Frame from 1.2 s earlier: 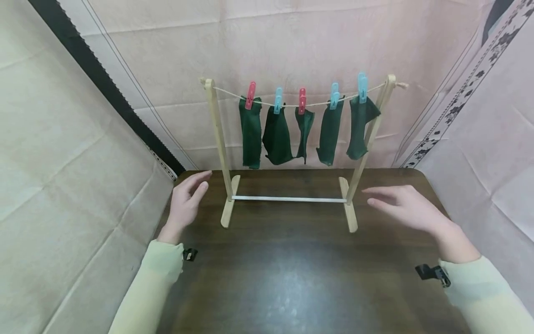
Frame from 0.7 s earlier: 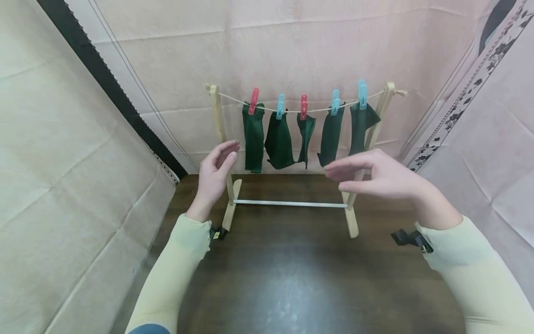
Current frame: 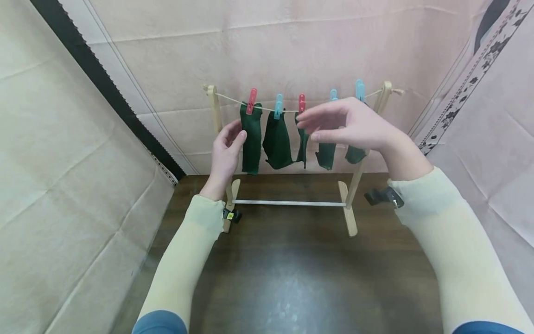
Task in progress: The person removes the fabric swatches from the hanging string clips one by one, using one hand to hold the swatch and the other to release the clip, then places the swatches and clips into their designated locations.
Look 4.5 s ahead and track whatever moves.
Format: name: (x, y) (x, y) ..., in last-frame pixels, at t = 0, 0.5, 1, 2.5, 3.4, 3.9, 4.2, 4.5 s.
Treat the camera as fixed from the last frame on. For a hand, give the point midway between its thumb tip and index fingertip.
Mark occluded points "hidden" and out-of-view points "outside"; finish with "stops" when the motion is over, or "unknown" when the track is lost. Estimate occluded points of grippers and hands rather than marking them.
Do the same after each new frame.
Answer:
right hand: (304, 128) (279, 98) (271, 89) (252, 90) (250, 96) stops

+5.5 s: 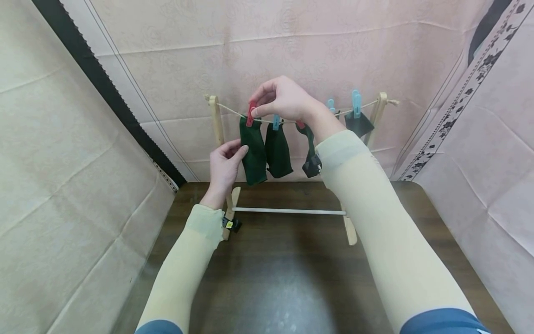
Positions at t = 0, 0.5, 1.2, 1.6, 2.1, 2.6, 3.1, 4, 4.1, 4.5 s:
narrow dark green fabric swatch: (254, 150) (253, 151) (254, 150) (254, 150) (253, 151) (252, 156) (248, 183) (247, 209) (248, 211) (249, 219)
red clothespin: (251, 114) (251, 115) (252, 113) (253, 113) (254, 108) (254, 104) (261, 107) (273, 158) (275, 167) (280, 189)
left hand: (244, 143) (244, 143) (243, 142) (243, 142) (242, 144) (244, 146) (245, 164) (245, 191) (245, 193) (247, 201)
right hand: (249, 108) (249, 109) (250, 106) (251, 105) (252, 100) (254, 97) (262, 99) (277, 153) (278, 161) (283, 185)

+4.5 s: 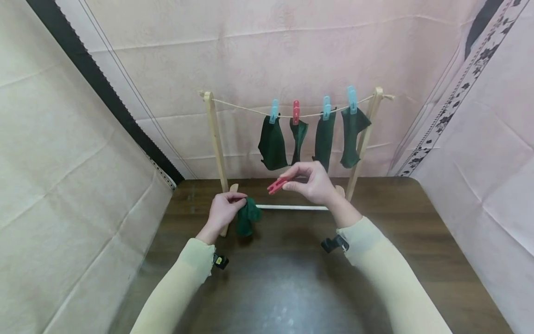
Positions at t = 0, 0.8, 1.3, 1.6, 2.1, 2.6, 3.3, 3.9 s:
narrow dark green fabric swatch: (246, 216) (253, 225) (253, 234) (246, 235) (219, 240) (200, 243) (200, 243) (197, 234)
red clothespin: (277, 186) (284, 212) (286, 218) (287, 219) (283, 220) (283, 220) (285, 221) (300, 221)
left hand: (244, 198) (245, 209) (246, 220) (238, 222) (210, 229) (189, 237) (185, 233) (193, 216)
right hand: (279, 182) (286, 209) (288, 216) (288, 216) (284, 218) (283, 218) (285, 220) (300, 219)

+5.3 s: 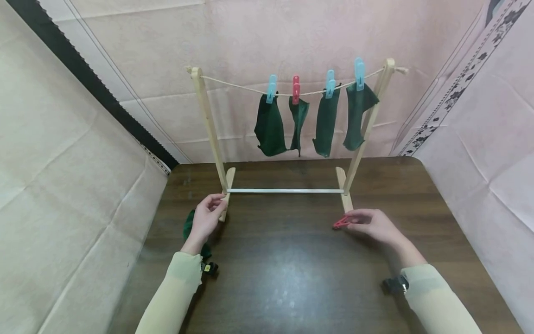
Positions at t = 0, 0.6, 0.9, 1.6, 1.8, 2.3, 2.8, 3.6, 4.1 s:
red clothespin: (342, 223) (367, 216) stops
left hand: (224, 198) (225, 199) (225, 198) (226, 196) (227, 194) (232, 189) (233, 182) (233, 164) (243, 153)
right hand: (345, 221) (369, 213) (370, 212) (371, 214) (371, 214) (372, 212) (375, 201) (369, 178) (352, 176)

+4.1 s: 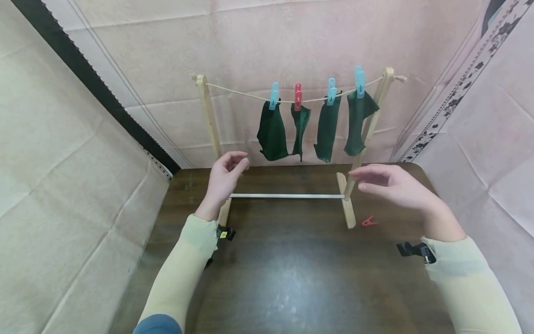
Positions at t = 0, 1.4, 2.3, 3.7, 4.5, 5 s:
left hand: (246, 158) (261, 114) (265, 114) (263, 113) stops
right hand: (353, 180) (282, 100) (273, 84) (271, 93) (274, 92) (275, 89)

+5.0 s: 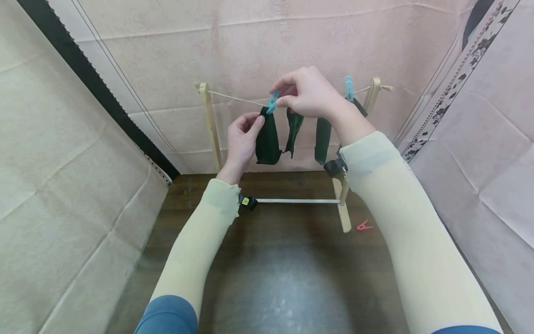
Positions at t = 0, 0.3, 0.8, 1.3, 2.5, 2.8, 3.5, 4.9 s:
light blue clothespin: (273, 103) (273, 104) (272, 106) (273, 106) (276, 104) (275, 103) (274, 96) (277, 90)
right hand: (273, 97) (272, 97) (271, 97) (273, 96) (276, 92) (276, 90) (276, 83) (282, 81)

